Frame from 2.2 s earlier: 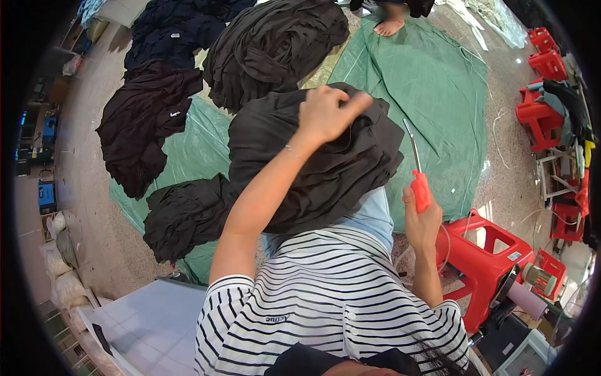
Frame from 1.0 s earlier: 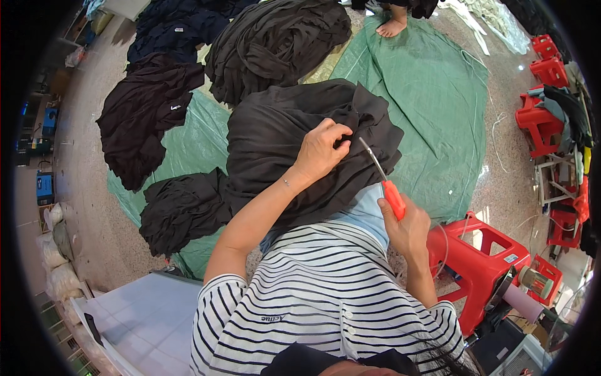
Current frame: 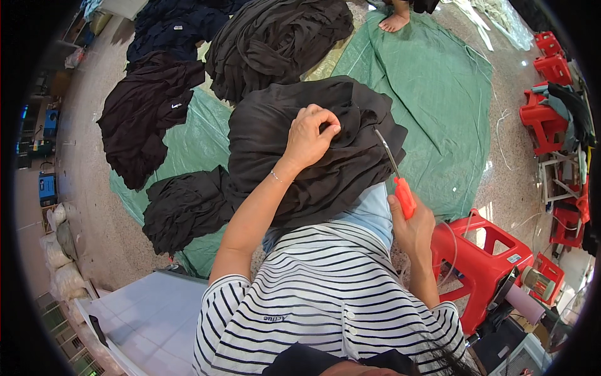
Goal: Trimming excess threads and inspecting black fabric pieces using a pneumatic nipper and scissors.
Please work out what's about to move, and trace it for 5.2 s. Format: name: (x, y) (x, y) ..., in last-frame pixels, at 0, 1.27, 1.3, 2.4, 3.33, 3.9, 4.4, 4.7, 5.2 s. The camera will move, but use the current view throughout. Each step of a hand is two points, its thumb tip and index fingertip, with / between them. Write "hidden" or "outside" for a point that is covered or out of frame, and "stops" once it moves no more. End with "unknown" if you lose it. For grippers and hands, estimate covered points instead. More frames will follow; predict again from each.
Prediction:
red air blow gun with hose: (404, 196) (387, 202) (387, 203) (380, 202) (378, 203) (381, 202) (451, 189) (447, 172) (422, 151)
black garment: (319, 155) (320, 155) (320, 155) (319, 155) (316, 155) (318, 155) (210, 111) (180, 189) (93, 236)
left hand: (336, 129)/(334, 123) (333, 124)/(337, 118) (332, 124)/(336, 119) (330, 125)/(329, 117) (314, 114)/(315, 110) (325, 123)/(324, 119) (127, 135)/(146, 95) (127, 171)/(128, 165) (68, 223)/(64, 218)
right hand: (390, 196)/(401, 203) (374, 205)/(385, 207) (373, 204)/(385, 207) (364, 205)/(379, 213) (362, 205)/(374, 204) (365, 201)/(376, 203) (439, 182)/(445, 171) (434, 168)/(433, 163) (406, 149)/(412, 135)

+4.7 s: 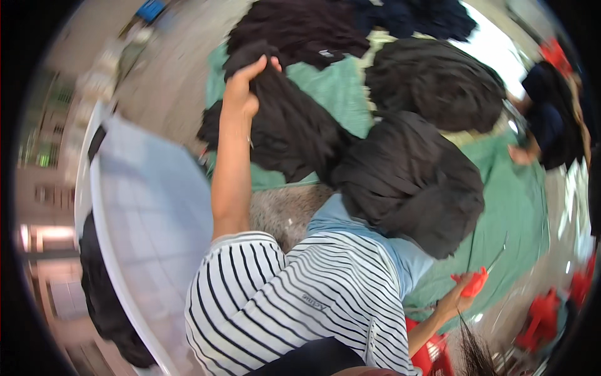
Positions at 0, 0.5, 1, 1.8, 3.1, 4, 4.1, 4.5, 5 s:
red air blow gun with hose: (474, 283) (474, 255) (460, 260) (482, 235) (562, 230) (428, 272) (428, 272) (422, 267) (440, 276)
black garment: (291, 118) (165, 75) hidden hidden hidden hidden hidden hidden hidden
black garment: (413, 183) (413, 183) (394, 182) (386, 193) (395, 157) (384, 190) (385, 189) (382, 189) (381, 184)
left hand: (263, 58)/(268, 54) (156, 42)/(155, 35) (383, 229)/(393, 200) (342, 185)/(357, 173) (387, 9)/(385, 4) (427, 197)/(434, 194) (427, 198)/(433, 195) (429, 199)/(433, 195) (447, 195)/(451, 192)
right hand: (470, 273)/(469, 270) (467, 245)/(475, 240) (457, 250)/(462, 248) (475, 227)/(480, 228) (545, 223)/(555, 217) (421, 265)/(427, 272) (420, 265)/(426, 274) (414, 263)/(418, 278) (432, 267)/(432, 280)

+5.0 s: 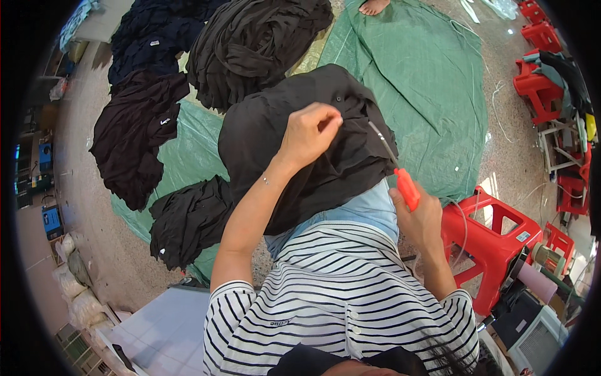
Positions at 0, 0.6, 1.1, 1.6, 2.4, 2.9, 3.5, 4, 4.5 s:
red air blow gun with hose: (407, 188) (404, 175) (395, 175) (391, 170) (397, 170) (400, 203) (385, 209) (401, 200) (398, 195)
black garment: (305, 150) (310, 150) (312, 152) (310, 151) (309, 152) (309, 167) (305, 163) (310, 157) (313, 157)
left hand: (339, 121)/(339, 114) (341, 102)/(346, 91) (336, 105)/(341, 100) (338, 109)/(340, 104) (336, 108)/(337, 100) (331, 145)/(318, 139) (328, 124)/(306, 126) (338, 128)/(330, 124) (340, 123)/(339, 122)
right hand: (390, 191)/(404, 196) (391, 177)/(403, 178) (382, 178)/(395, 179) (379, 174)/(394, 178) (384, 173)/(396, 175) (385, 207)/(398, 208) (373, 214)/(389, 219) (387, 203)/(401, 210) (385, 198)/(398, 200)

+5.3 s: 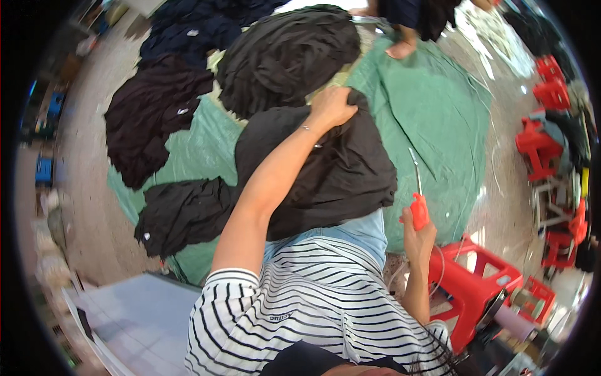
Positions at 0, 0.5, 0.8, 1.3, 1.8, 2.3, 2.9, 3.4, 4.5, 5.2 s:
red air blow gun with hose: (419, 211) (390, 228) (399, 226) (490, 194) (437, 206) (471, 176) (348, 66) (255, 28) (243, 39) (321, 30)
black garment: (324, 169) (151, 197) (123, 228) hidden hidden hidden hidden hidden hidden hidden
left hand: (357, 106)/(345, 93) (73, 195)/(69, 192) (50, 245)/(48, 250) (201, 170)/(198, 163) (263, 171)/(264, 164) (415, 181)/(424, 190) (377, 124)/(373, 124) (288, 32)/(290, 32) (303, 55)/(281, 41) (294, 44)/(312, 42)
right hand: (409, 208)/(416, 201) (379, 245)/(370, 229) (388, 230)/(384, 222) (477, 185)/(465, 183) (430, 199)/(424, 200) (495, 166)/(452, 198) (369, 235)/(372, 224) (381, 256)/(373, 272) (417, 246)/(417, 244) (368, 309)/(366, 317)

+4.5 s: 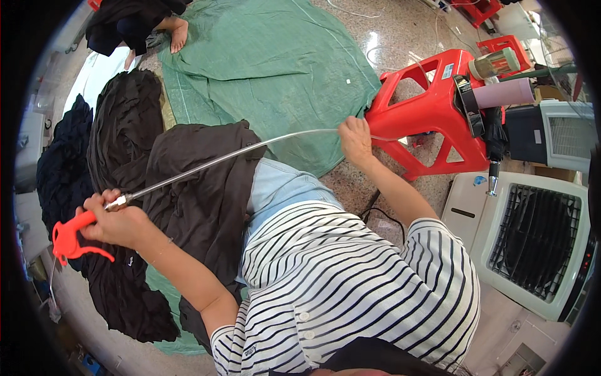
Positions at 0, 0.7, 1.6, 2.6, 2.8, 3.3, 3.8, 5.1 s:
red air blow gun with hose: (70, 237) (68, 190) (160, 121) (292, 101) (255, 102) (259, 123) (245, 42) (288, 175)
black garment: (200, 193) (200, 193) (200, 193) (200, 193) (161, 215) (169, 224) (186, 207) (161, 230)
left hand: (93, 190)/(82, 199) (85, 192)/(90, 171) (188, 116)/(201, 132) (233, 244)/(215, 230) (190, 293)/(176, 282) (227, 239)/(199, 233) (204, 219)/(197, 218) (215, 169)/(213, 165)
right hand: (345, 135)/(343, 133) (363, 229)/(372, 234) (390, 184)/(381, 171) (278, 102)/(284, 110) (243, 108)/(251, 114) (252, 140)/(247, 128) (233, 61)/(236, 49) (282, 189)/(300, 182)

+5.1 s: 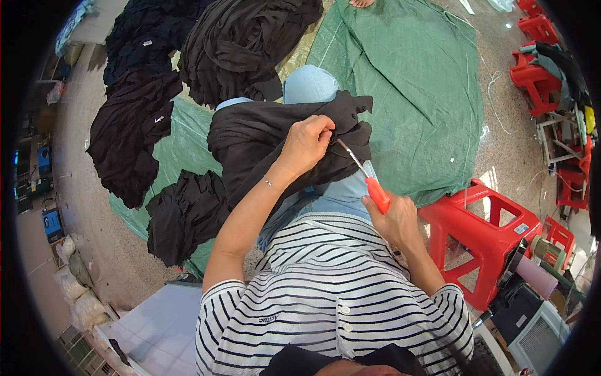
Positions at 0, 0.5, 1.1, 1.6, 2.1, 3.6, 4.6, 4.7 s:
red air blow gun with hose: (377, 194) (394, 187) (381, 180) (404, 182) (360, 216) (407, 204) (389, 197) (389, 197)
black garment: (277, 150) (305, 148) (310, 146) (312, 143) (291, 153) (295, 165) (293, 153) (293, 153)
left hand: (329, 132)/(330, 127) (341, 115)/(344, 115) (338, 111)/(341, 113) (343, 166)/(362, 157) (330, 148)/(337, 139) (355, 147)/(351, 130) (345, 111)/(345, 121) (345, 111)/(345, 121)
right hand: (365, 200)/(379, 206) (380, 187)/(394, 195) (369, 183)/(385, 194) (392, 178)/(402, 189) (348, 221)/(352, 206) (391, 202)/(403, 201) (376, 198)/(389, 199) (376, 198)/(389, 199)

